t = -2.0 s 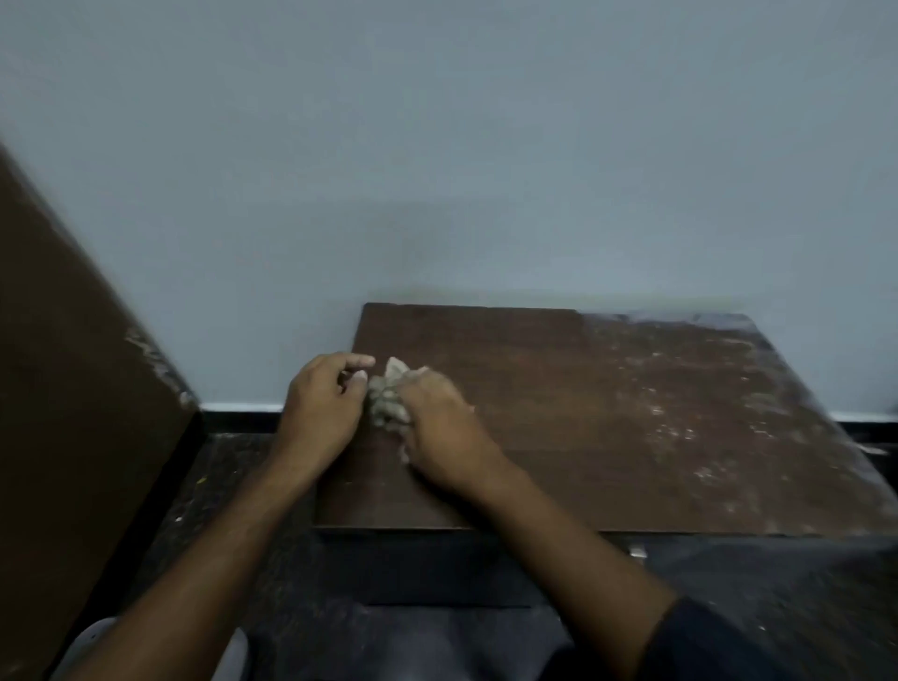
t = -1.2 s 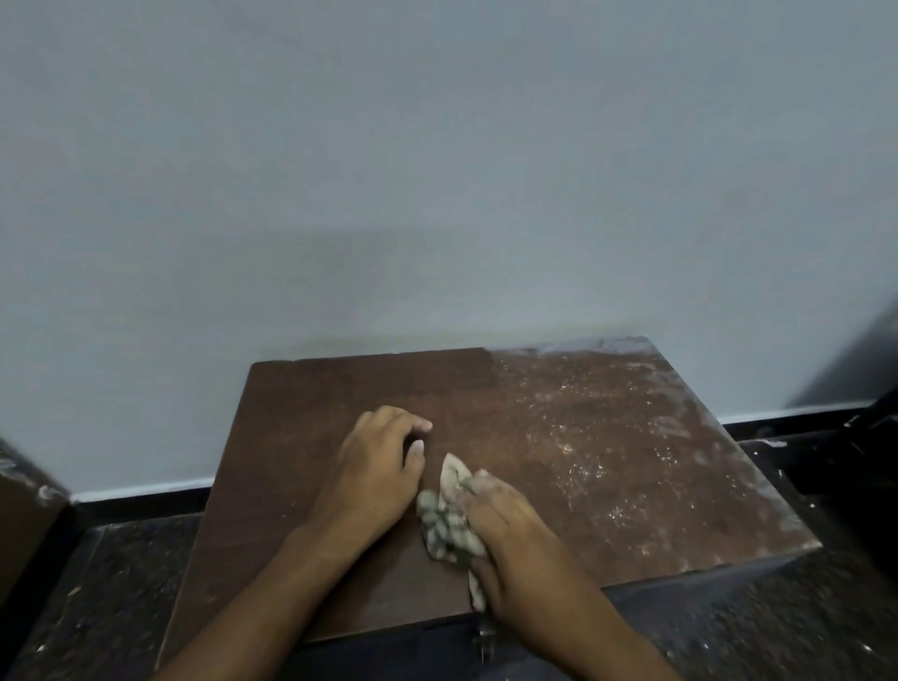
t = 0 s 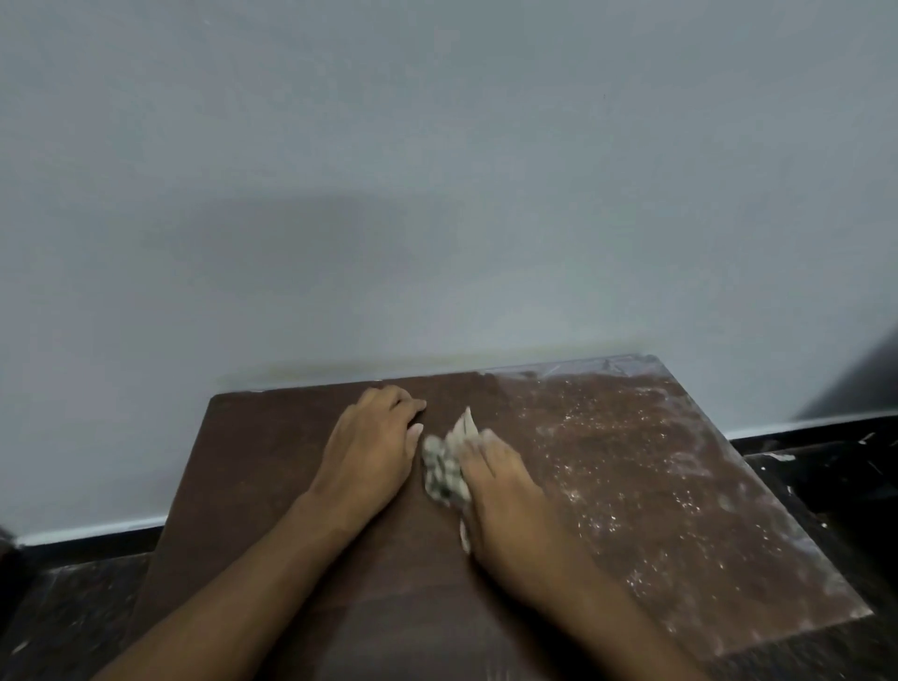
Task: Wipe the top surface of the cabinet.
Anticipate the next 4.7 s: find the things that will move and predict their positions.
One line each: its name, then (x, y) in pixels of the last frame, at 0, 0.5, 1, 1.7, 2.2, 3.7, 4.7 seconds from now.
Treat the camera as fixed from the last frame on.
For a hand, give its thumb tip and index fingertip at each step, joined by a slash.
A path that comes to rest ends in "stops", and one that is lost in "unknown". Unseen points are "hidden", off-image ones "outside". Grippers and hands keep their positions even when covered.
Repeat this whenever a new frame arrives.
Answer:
striped cleaning cloth: (449, 466) (456, 397) (451, 404) (409, 400) (401, 400) (357, 468) (550, 581)
left hand: (421, 423)/(423, 399) (424, 426)/(426, 395) (424, 426)/(426, 395) (377, 393)/(385, 385) (360, 404)/(368, 392) (368, 373)/(383, 364) (521, 496)/(534, 484)
right hand: (468, 505)/(451, 434) (468, 424)/(459, 380) (469, 431)/(458, 386) (418, 434)/(408, 382) (412, 413)/(404, 378) (353, 472)/(343, 457) (570, 620)/(548, 550)

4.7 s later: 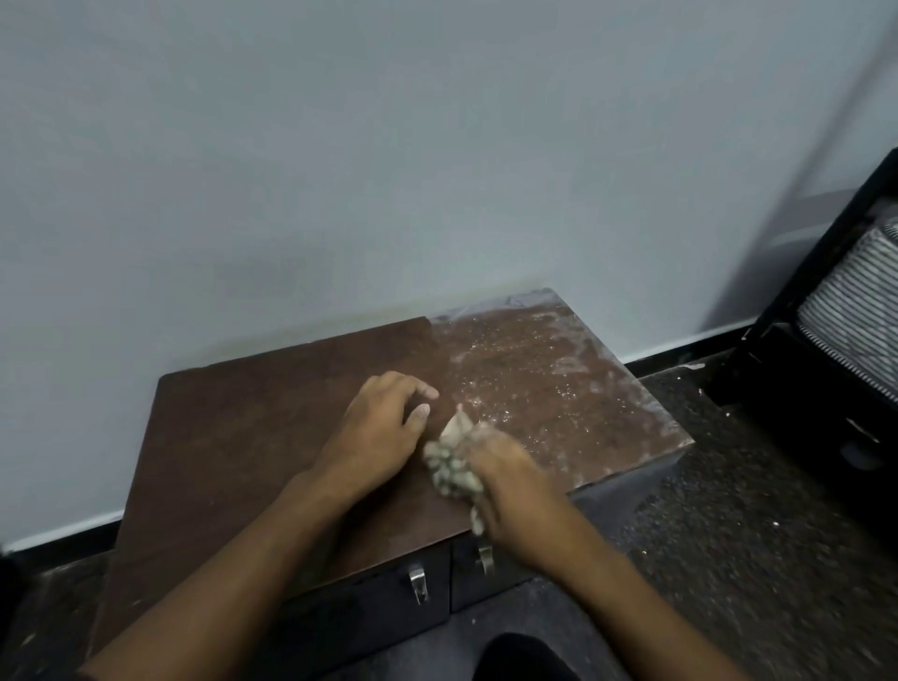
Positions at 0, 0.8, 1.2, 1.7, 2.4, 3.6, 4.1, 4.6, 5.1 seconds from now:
striped cleaning cloth: (453, 462) (466, 422) (437, 446) (441, 367) (405, 340) (374, 415) (377, 337) (312, 355) (352, 489)
left hand: (425, 404)/(435, 394) (437, 391)/(437, 382) (418, 380)/(424, 373) (420, 350)/(422, 344) (387, 334)/(387, 337) (330, 388)/(339, 393) (287, 379)/(295, 378) (262, 379)/(267, 377) (359, 386)/(365, 376)
right hand: (470, 487)/(450, 440) (479, 444)/(463, 412) (445, 462)/(433, 431) (444, 383)/(434, 368) (404, 359)/(401, 342) (381, 430)/(367, 426) (374, 347)/(379, 332) (323, 377)/(303, 349) (344, 462)/(325, 431)

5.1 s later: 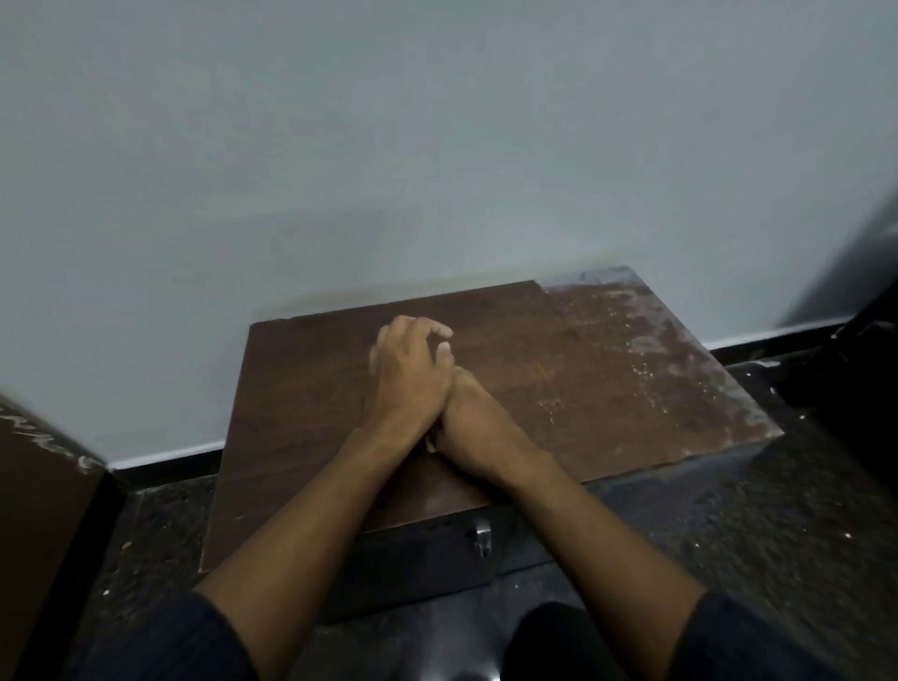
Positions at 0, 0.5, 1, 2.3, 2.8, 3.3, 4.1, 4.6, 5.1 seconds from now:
striped cleaning cloth: (431, 442) (554, 440) (703, 401) (675, 395) (605, 273) (592, 284) (506, 291) (543, 291) (580, 337)
left hand: (442, 345)/(448, 337) (502, 391)/(510, 384) (606, 407)/(614, 398) (645, 363)/(651, 352) (603, 322)/(606, 312) (569, 296)/(570, 283) (503, 272)/(504, 271) (527, 280)/(528, 275) (567, 303)/(570, 301)
right hand: (424, 416)/(408, 386) (573, 466)/(552, 415) (703, 420)/(706, 382) (683, 421)/(676, 379) (609, 280)/(612, 270) (592, 295)/(586, 284) (501, 298)/(500, 294) (545, 295)/(542, 293) (575, 352)/(559, 342)

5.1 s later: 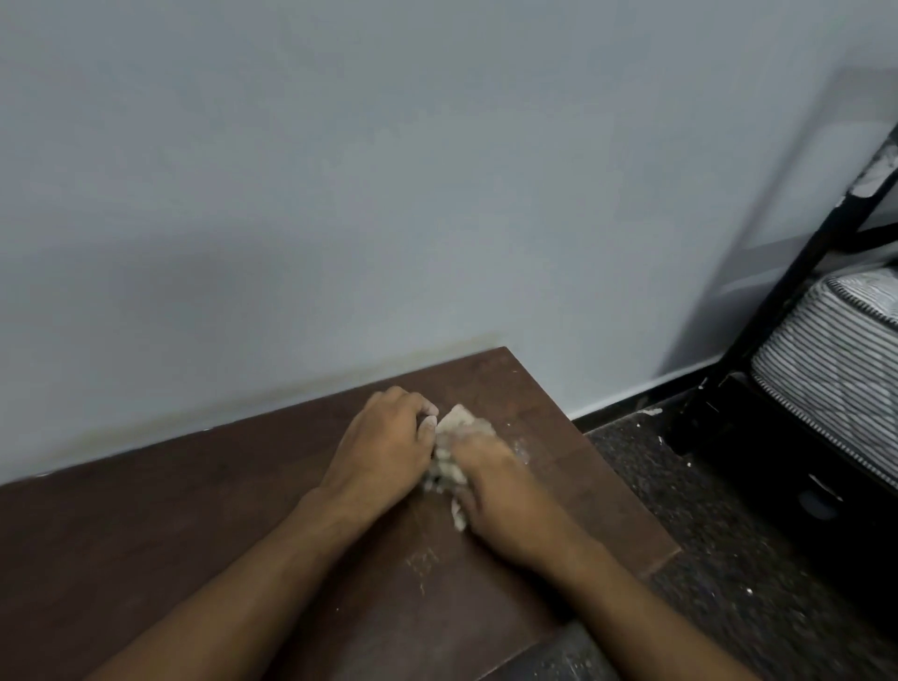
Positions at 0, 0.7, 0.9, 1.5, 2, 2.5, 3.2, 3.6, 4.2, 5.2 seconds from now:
striped cleaning cloth: (450, 456) (531, 456) (467, 537) (538, 555) (378, 394) (367, 460) (536, 467) (615, 523) (488, 364) (587, 541)
left hand: (432, 413)/(437, 408) (455, 441)/(459, 429) (464, 440)/(468, 427) (497, 453)/(502, 436) (362, 398)/(362, 386) (357, 392)/(355, 384) (438, 449)/(440, 430) (547, 508)/(543, 479) (507, 441)/(502, 418) (506, 581)/(503, 539)
right hand: (446, 476)/(426, 465) (534, 467)/(524, 447) (477, 567)/(449, 522) (553, 570)/(517, 564) (368, 397)/(371, 395) (358, 500)/(339, 468) (536, 483)/(524, 451) (619, 553)/(617, 492) (492, 395)/(499, 362) (572, 564)/(566, 532)

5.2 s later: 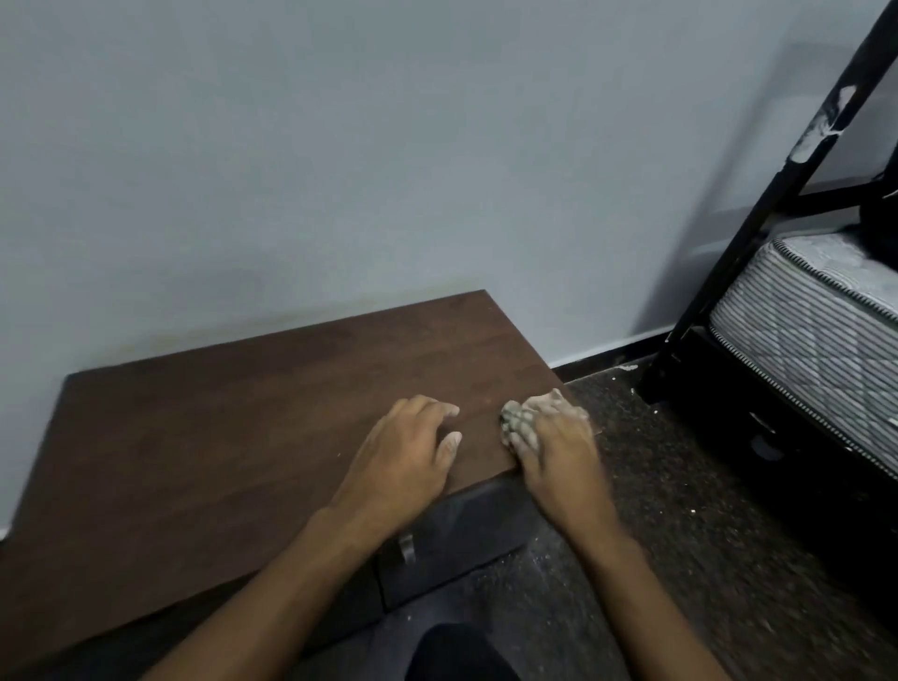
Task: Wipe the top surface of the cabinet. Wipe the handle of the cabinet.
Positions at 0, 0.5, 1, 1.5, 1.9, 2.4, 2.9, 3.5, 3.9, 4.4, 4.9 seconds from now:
striped cleaning cloth: (528, 421) (351, 503) outside outside (362, 660) (353, 677) (360, 663) (343, 565) (332, 559) (340, 579) (351, 554)
left hand: (457, 429)/(458, 406) (218, 635)/(222, 587) outside outside (342, 646)/(351, 633) (284, 623)/(304, 633) (324, 622)/(318, 633) (331, 603)/(322, 573) (312, 587)/(315, 575) (306, 594)/(304, 601) (317, 600)/(316, 583)
right hand: (515, 436)/(513, 417) (359, 536)/(349, 494) outside outside/(246, 655) (367, 662)/(353, 628) (364, 652)/(369, 634) (372, 663)/(368, 657) (358, 573)/(360, 557) (341, 572)/(347, 554) (371, 584)/(359, 569) (371, 562)/(363, 550)

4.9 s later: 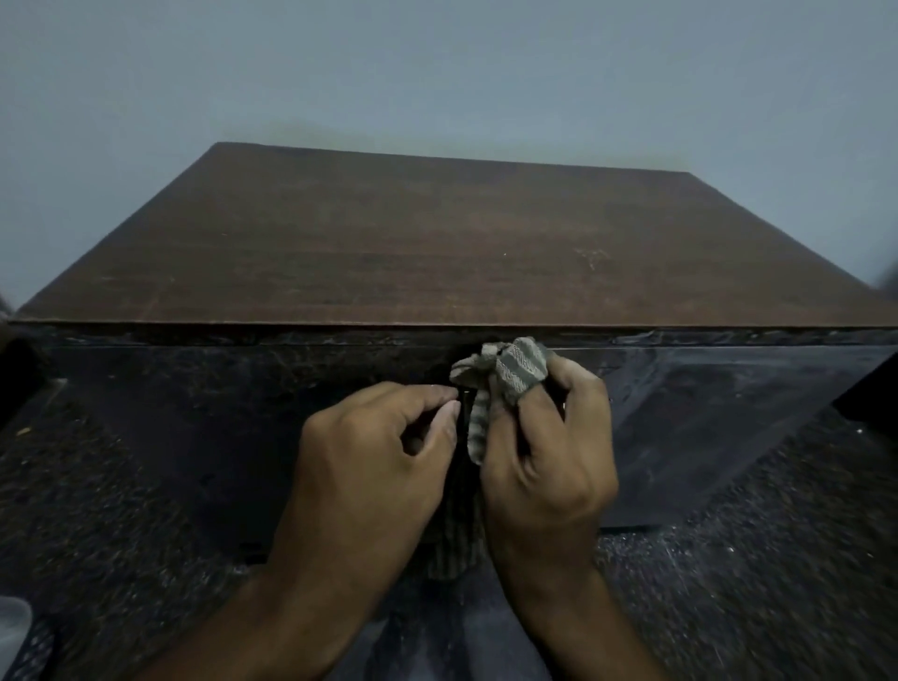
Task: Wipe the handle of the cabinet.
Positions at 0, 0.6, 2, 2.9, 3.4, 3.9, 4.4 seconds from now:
striped cleaning cloth: (502, 379) (546, 356) (437, 402) (466, 443) (447, 429) (474, 469) (480, 470)
left hand: (452, 412)/(456, 390) (448, 418)/(455, 402) (415, 410)/(424, 407) (437, 421)/(440, 409) (425, 429)/(431, 415) (445, 451)/(454, 410) (464, 450)/(472, 413)
right hand: (530, 395)/(518, 382) (568, 365)/(568, 340) (457, 399)/(452, 399) (467, 453)/(475, 453) (448, 418)/(462, 451) (493, 456)/(489, 456) (489, 440)/(467, 434)

